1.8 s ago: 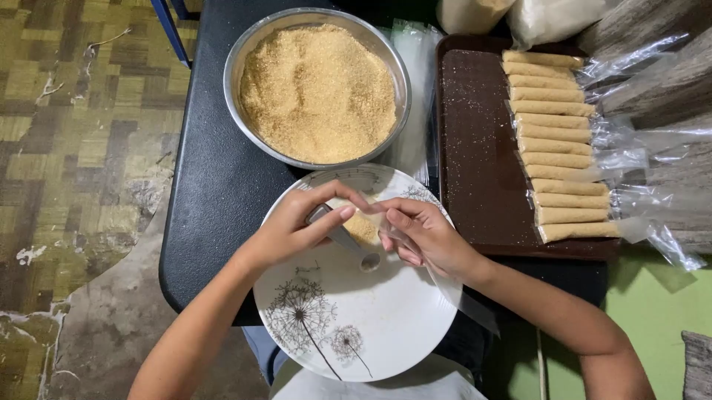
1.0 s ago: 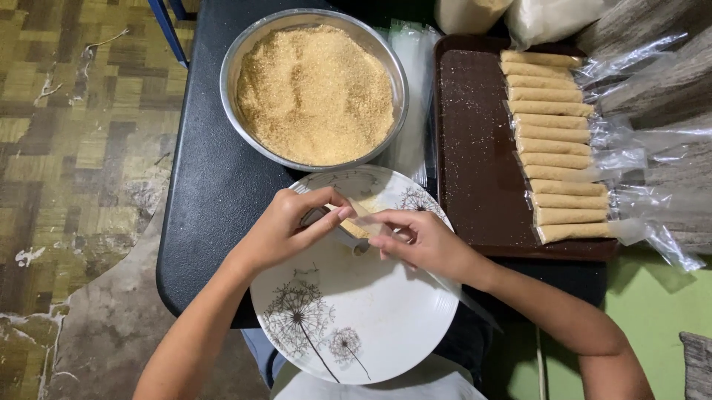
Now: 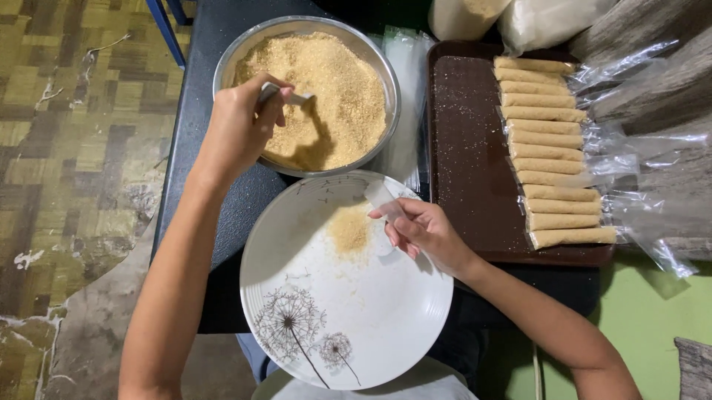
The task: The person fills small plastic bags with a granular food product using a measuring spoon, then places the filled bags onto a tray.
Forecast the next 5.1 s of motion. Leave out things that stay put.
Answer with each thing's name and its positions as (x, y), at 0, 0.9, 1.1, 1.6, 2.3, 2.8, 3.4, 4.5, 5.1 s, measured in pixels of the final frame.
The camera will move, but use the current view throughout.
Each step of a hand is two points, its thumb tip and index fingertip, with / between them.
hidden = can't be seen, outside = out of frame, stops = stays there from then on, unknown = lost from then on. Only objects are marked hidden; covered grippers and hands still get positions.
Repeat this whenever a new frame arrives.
gray measuring spoon: (286, 98) (272, 138) (275, 140) (272, 139) (300, 180) (306, 192) (312, 206) (336, 223) (311, 200)
narrow clear plastic bag: (414, 234) (411, 241) (410, 241) (409, 238) (401, 241) stops
left hand: (283, 94)/(290, 93) (266, 121)/(278, 132) (263, 124)/(279, 134) (250, 116)/(270, 125) (279, 165)/(298, 177) (286, 189)/(304, 197) (297, 214)/(315, 220) (319, 249)/(334, 249) (299, 216)/(321, 210)
right hand: (398, 222)/(372, 217) (387, 227)/(372, 220) (388, 224)/(372, 219) (387, 223)/(371, 221) (388, 224)/(364, 228) (384, 230)/(365, 229) (380, 238)/(366, 230) (379, 240)/(366, 227) (381, 245)/(368, 228)

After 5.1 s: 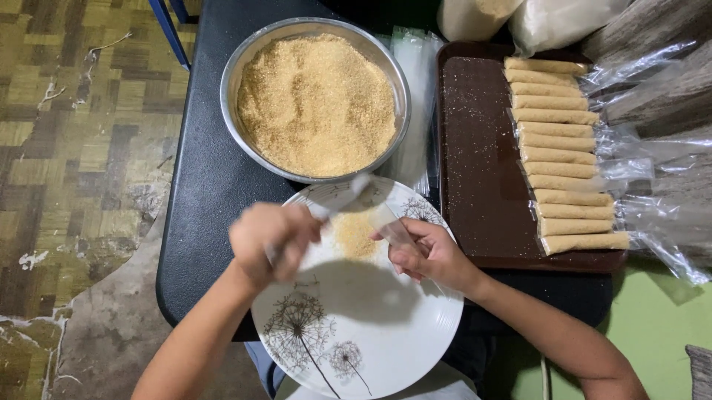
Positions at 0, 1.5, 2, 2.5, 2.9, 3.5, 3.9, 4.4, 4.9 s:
gray measuring spoon: (324, 217) (283, 149) (298, 183) (315, 202) (317, 207) (325, 220) (333, 225) (345, 238) (352, 243)
left hand: (312, 233)/(334, 226) (247, 135)/(275, 138) (254, 164)/(289, 182) (276, 194)/(308, 210) (274, 208)/(308, 217) (293, 233)/(321, 235) (300, 254)/(329, 249) (323, 287)/(343, 268) (331, 313)/(350, 277)
right hand: (392, 257)/(378, 238) (396, 249)/(377, 248) (393, 239)/(376, 238) (397, 237)/(375, 236) (399, 236)/(376, 234) stops

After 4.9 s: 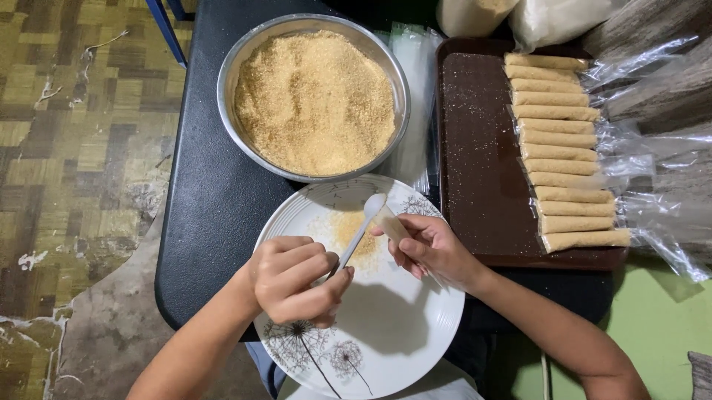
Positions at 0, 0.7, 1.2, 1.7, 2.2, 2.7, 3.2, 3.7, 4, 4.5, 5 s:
gray measuring spoon: (352, 244) (290, 149) (293, 157) (289, 153) (296, 175) (311, 186) (315, 195) (318, 203) (320, 210) (324, 218) (332, 226)
left hand: (331, 316)/(350, 278) (278, 141)/(289, 141) (271, 138)/(295, 145) (255, 136)/(283, 139) (255, 154)/(284, 164) (271, 172)/(301, 187) (274, 188)/(304, 200) (282, 200)/(311, 213) (284, 209)/(314, 218) (293, 227)/(321, 231) (304, 252)/(332, 245)
right hand: (402, 241)/(381, 234) (395, 265)/(377, 249) (393, 252)/(375, 242) (392, 253)/(375, 241) (390, 244)/(373, 237) (389, 243)/(374, 234) stops

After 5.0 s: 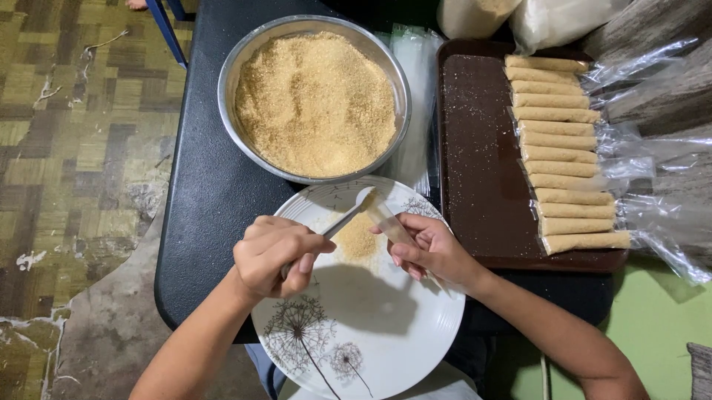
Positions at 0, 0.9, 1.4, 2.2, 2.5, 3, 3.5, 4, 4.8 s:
gray measuring spoon: (335, 228) (351, 243) (284, 157) (296, 166) (297, 164) (290, 162) (308, 184) (318, 198) (326, 215)
left hand: (307, 254)/(335, 247) (336, 293)/(347, 276) (260, 173)/(286, 167) (274, 151)/(301, 160) (271, 149)/(300, 154) (253, 151)/(283, 154) (269, 169)/(298, 180) (278, 194)/(310, 206) (293, 221)/(321, 225)
right hand: (393, 249)/(380, 237) (394, 251)/(380, 234) (405, 264)/(396, 247) (395, 260)/(387, 243) (392, 255)/(383, 241) (391, 251)/(379, 238) stops

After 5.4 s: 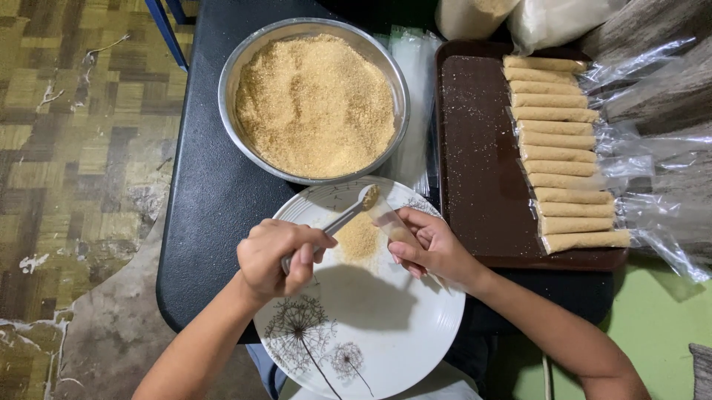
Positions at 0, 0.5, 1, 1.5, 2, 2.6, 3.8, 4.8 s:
gray measuring spoon: (334, 227) (340, 236) (350, 243) (351, 244) (268, 151) (296, 148) (290, 168) (317, 201)
narrow clear plastic bag: (413, 244) (413, 245) (414, 245) (415, 247) (440, 239) (440, 236) (406, 252) (405, 248)
left hand: (306, 245)/(332, 245) (320, 268)/(341, 259) (338, 293)/(351, 274) (337, 304)/(352, 276) (254, 153)/(271, 148) (289, 149)/(299, 146) (251, 152)/(282, 157) (276, 200)/(310, 207)
right hand: (392, 246)/(382, 228) (391, 248)/(380, 224) (391, 247)/(380, 227) (394, 252)/(383, 228) (426, 247)/(415, 220) (415, 236)/(395, 217) (388, 251)/(373, 245) (389, 248)/(373, 242)

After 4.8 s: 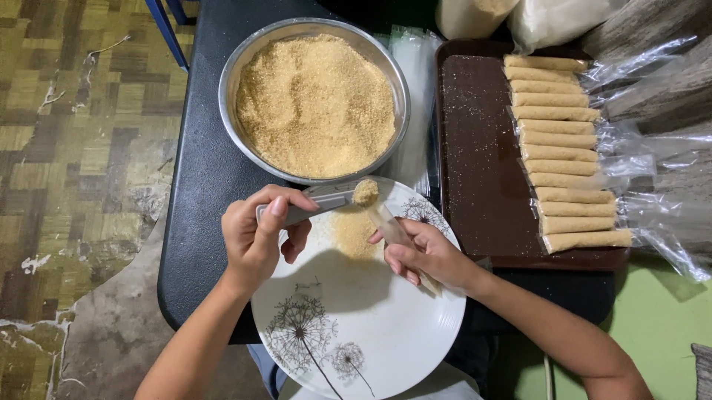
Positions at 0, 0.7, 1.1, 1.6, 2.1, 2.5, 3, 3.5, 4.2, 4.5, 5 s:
gray measuring spoon: (318, 202) (326, 219) (337, 229) (350, 242) (344, 239) (267, 146) (280, 92) (268, 59) (275, 120) (273, 137) (273, 147)
narrow clear plastic bag: (406, 249) (407, 247) (407, 247) (407, 249) (408, 249) (423, 265) (416, 253) (416, 250) (412, 246) stops
left hand: (277, 201)/(312, 208) (287, 230)/(321, 228) (308, 261)/(337, 250) (329, 309)/(349, 273) (317, 305)/(341, 265) (256, 147)/(272, 143) (278, 99)/(282, 100) (268, 57)/(267, 61) (259, 120)/(259, 140) (261, 120)/(268, 144) (248, 130)/(277, 129)
right hand: (391, 249)/(374, 242) (391, 248)/(380, 248) (392, 248)/(381, 248) (391, 249)/(381, 247) (391, 250)/(381, 246) (399, 278)/(394, 270) (397, 255)/(389, 249) (396, 258)/(389, 252) (396, 258)/(386, 247) (394, 258)/(386, 245) (393, 251)/(381, 244)

